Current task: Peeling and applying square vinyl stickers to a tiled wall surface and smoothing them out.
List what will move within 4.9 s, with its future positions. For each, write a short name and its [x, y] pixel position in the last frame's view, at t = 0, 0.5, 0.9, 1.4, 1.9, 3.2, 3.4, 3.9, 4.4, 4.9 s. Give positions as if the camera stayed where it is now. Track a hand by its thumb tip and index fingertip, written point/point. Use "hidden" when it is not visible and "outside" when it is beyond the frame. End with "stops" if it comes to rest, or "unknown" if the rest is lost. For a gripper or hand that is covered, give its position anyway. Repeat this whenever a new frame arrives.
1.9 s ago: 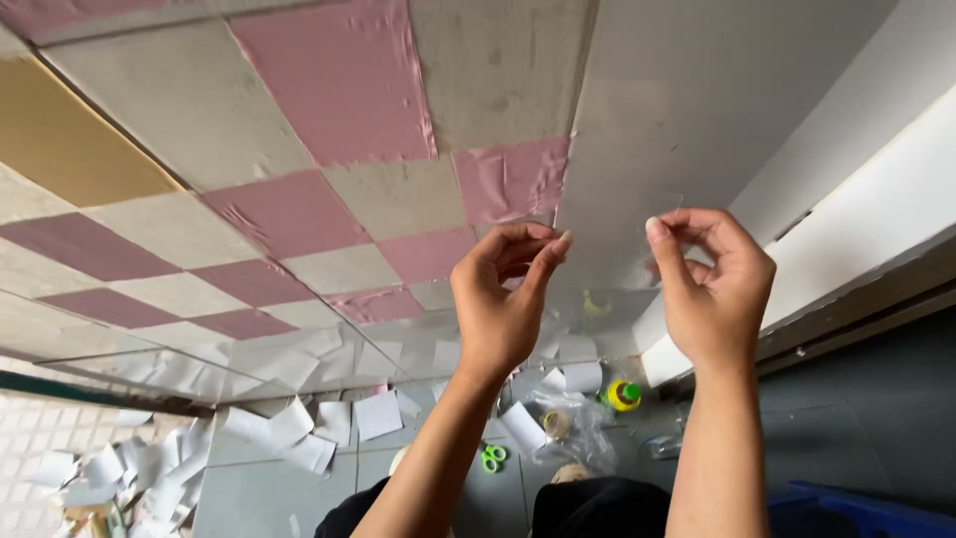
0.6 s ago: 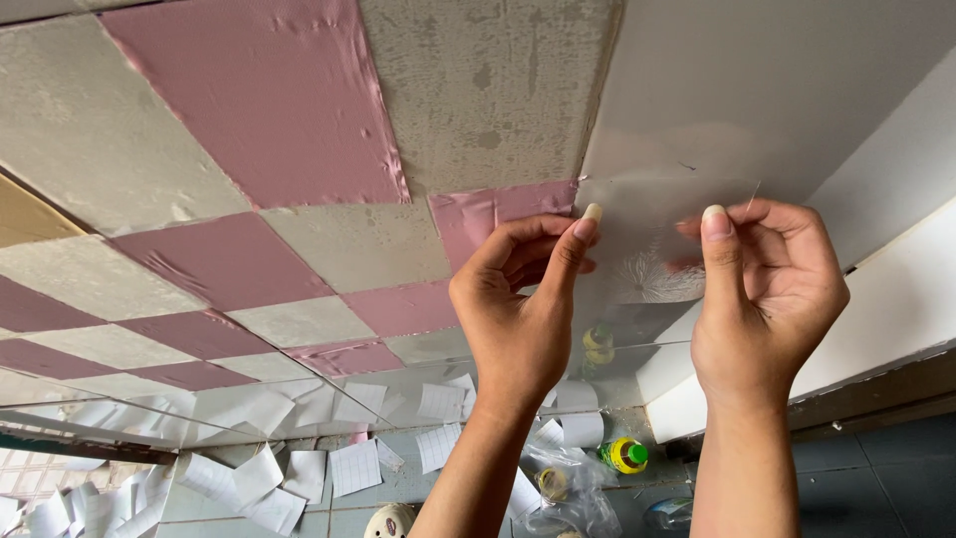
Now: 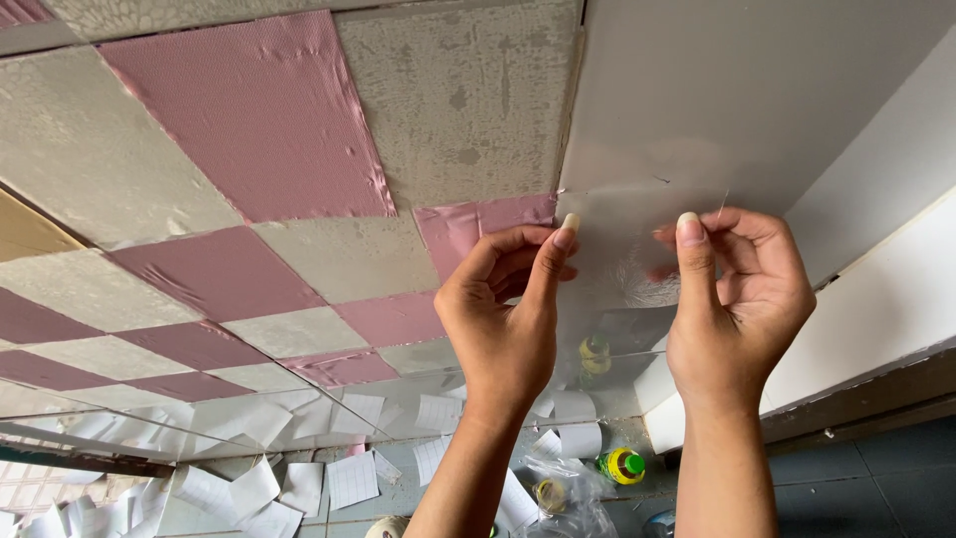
translucent square vinyl sticker: [633, 247] [629, 242] [627, 242] [626, 241] [626, 243] [636, 237] [654, 234] [634, 240] [630, 221] [630, 221]
left hand: [567, 234]/[558, 245] [567, 229]/[560, 242] [565, 226]/[558, 239] [565, 220]/[559, 235] [569, 215]/[559, 242] [650, 176]/[572, 245] [679, 170]/[603, 235] [677, 181]/[585, 200] [581, 212]/[509, 182] [565, 435]/[542, 458]
right hand: [690, 222]/[704, 226] [692, 216]/[704, 225] [689, 215]/[698, 223] [690, 212]/[692, 218] [689, 208]/[690, 216] [707, 211]/[695, 223] [715, 215]/[700, 222] [731, 220]/[717, 226] [847, 256]/[833, 275] outside

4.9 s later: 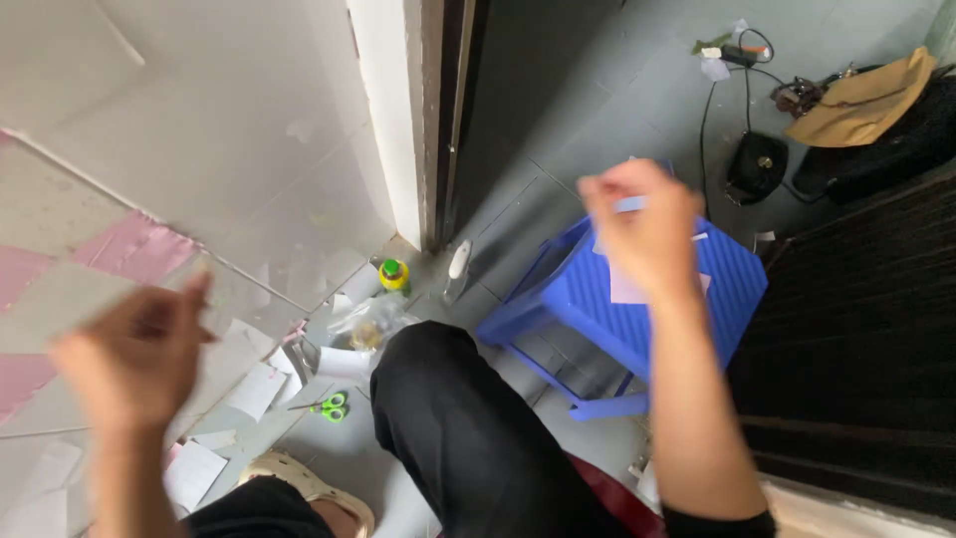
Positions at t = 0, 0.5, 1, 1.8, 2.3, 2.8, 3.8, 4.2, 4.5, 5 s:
white slotted plastic scraper: [605, 239] [605, 239] [636, 225] [437, 269] [23, 361] outside outside outside outside outside
left hand: [198, 273]/[204, 305] [342, 324]/[328, 325] [365, 317]/[365, 320] [351, 327]/[359, 318] [212, 286]/[225, 304] outside/[112, 257] [15, 265]/[158, 253] [20, 262]/[156, 255] [31, 260]/[161, 256] [78, 252]/[157, 260]
right hand: [587, 183]/[596, 188] [603, 166]/[633, 147] [668, 125]/[682, 141] unknown

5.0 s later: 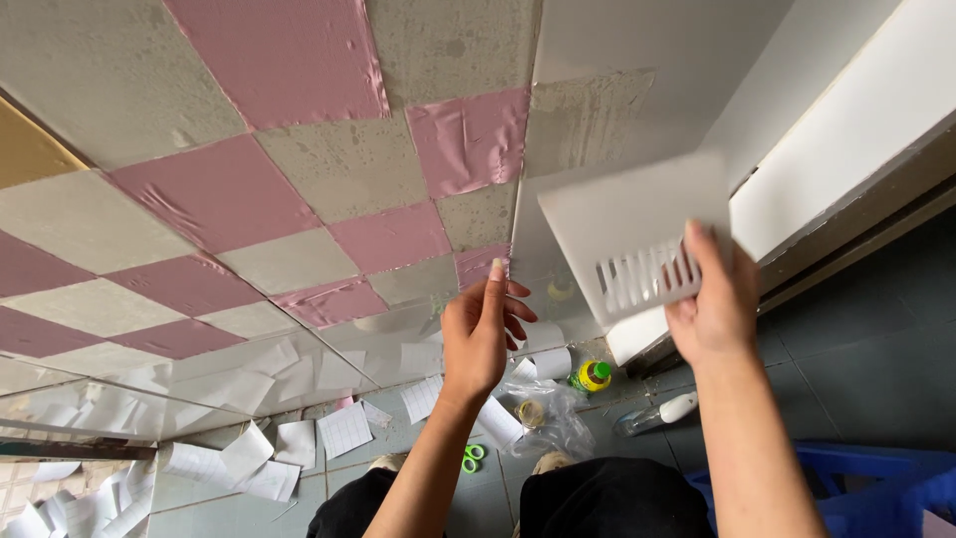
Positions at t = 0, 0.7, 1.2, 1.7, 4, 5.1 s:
white slotted plastic scraper: [639, 236] [612, 237] [613, 220] [616, 211] hidden hidden
left hand: [500, 269]/[529, 297] [507, 290]/[531, 311] [508, 288]/[532, 312] [508, 286]/[532, 314] [522, 463]/[492, 454] [407, 377]/[408, 382]
right hand: [688, 224]/[685, 249] [660, 224]/[657, 247] [651, 205]/[658, 228] [651, 202]/[660, 222] [680, 453]/[691, 441] [456, 419]/[460, 420]

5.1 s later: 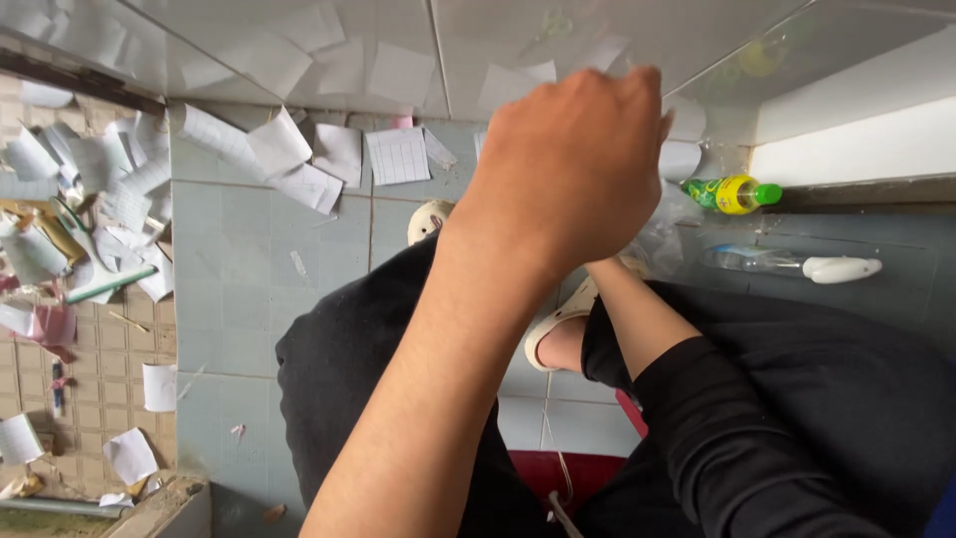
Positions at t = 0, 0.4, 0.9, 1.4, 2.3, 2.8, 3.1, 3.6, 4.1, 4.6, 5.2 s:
vinyl sticker with grid backing paper: hidden hidden hidden hidden [461, 158] [652, 160] [721, 153] [806, 149] [873, 94] [927, 140] [933, 201]
white backing paper scrap: hidden hidden [537, 179] [559, 186] [589, 196] stops
left hand: [650, 124]/[628, 132] [659, 172]/[676, 160] unknown
right hand: [557, 189]/[558, 191] [550, 166]/[555, 162] [578, 175]/[576, 170] [542, 190]/[548, 186] [472, 173]/[470, 164] [688, 104]/[709, 126] [803, 94]/[808, 26] [892, 29]/[857, 32] outside outside/[950, 2] outside

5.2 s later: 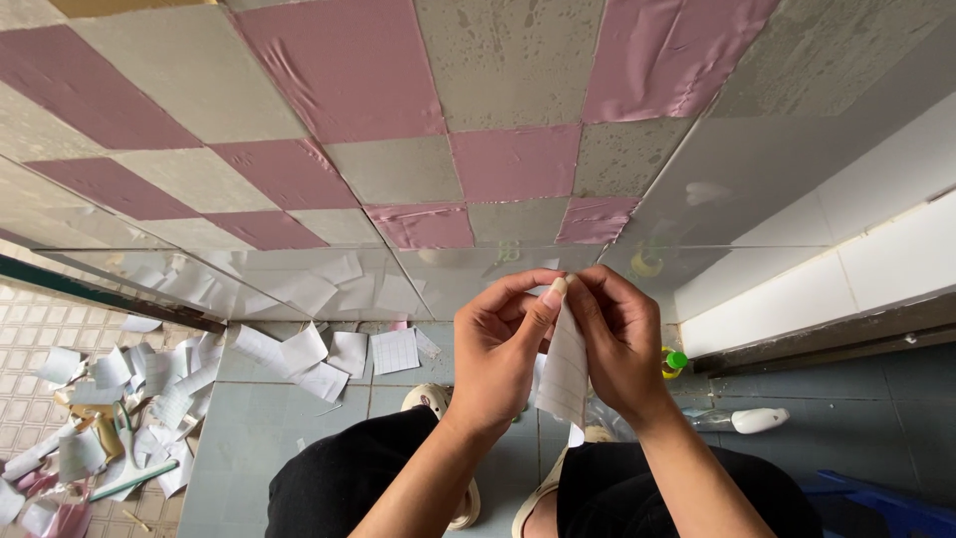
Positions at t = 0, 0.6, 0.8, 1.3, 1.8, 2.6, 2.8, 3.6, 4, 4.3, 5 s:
vinyl sticker with grid backing paper: [563, 362] [561, 363] [562, 364] [562, 367] [561, 369] [564, 368] [562, 368] [627, 375] [623, 379] [613, 374] [598, 371]
left hand: [561, 291]/[563, 276] [562, 292]/[563, 277] [562, 292]/[561, 277] [564, 290]/[565, 276] [565, 294]/[567, 279] [565, 295]/[569, 280] [564, 291]/[567, 279] [566, 304]/[558, 301] [581, 306]/[567, 295] [582, 303]/[580, 291] [577, 301]/[577, 281]

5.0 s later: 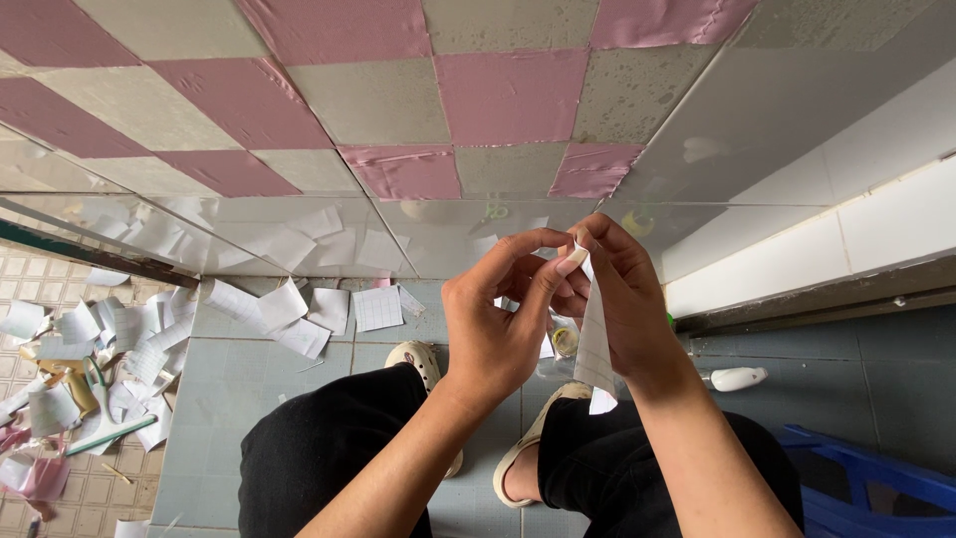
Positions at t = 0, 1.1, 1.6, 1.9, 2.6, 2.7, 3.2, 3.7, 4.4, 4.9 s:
vinyl sticker with grid backing paper: [595, 332] [593, 332] [591, 331] [601, 320] [580, 297] [580, 302] [702, 248] [744, 304] [663, 331] [607, 328]
left hand: [576, 255]/[578, 234] [572, 253]/[575, 230] [572, 254]/[573, 232] [556, 252]/[556, 231] [568, 279]/[562, 270] [568, 278]/[559, 263] [541, 231]/[532, 241] [549, 247]/[565, 234] [583, 271]/[575, 236] [595, 276]/[587, 264]
right hand: [578, 230]/[565, 248] [577, 232]/[563, 250] [577, 230]/[563, 248] [590, 224]/[585, 244] [581, 244]/[576, 254] [580, 247]/[573, 251] [703, 197]/[692, 224] [715, 204]/[707, 256] [643, 239]/[636, 279] [602, 243]/[595, 273]

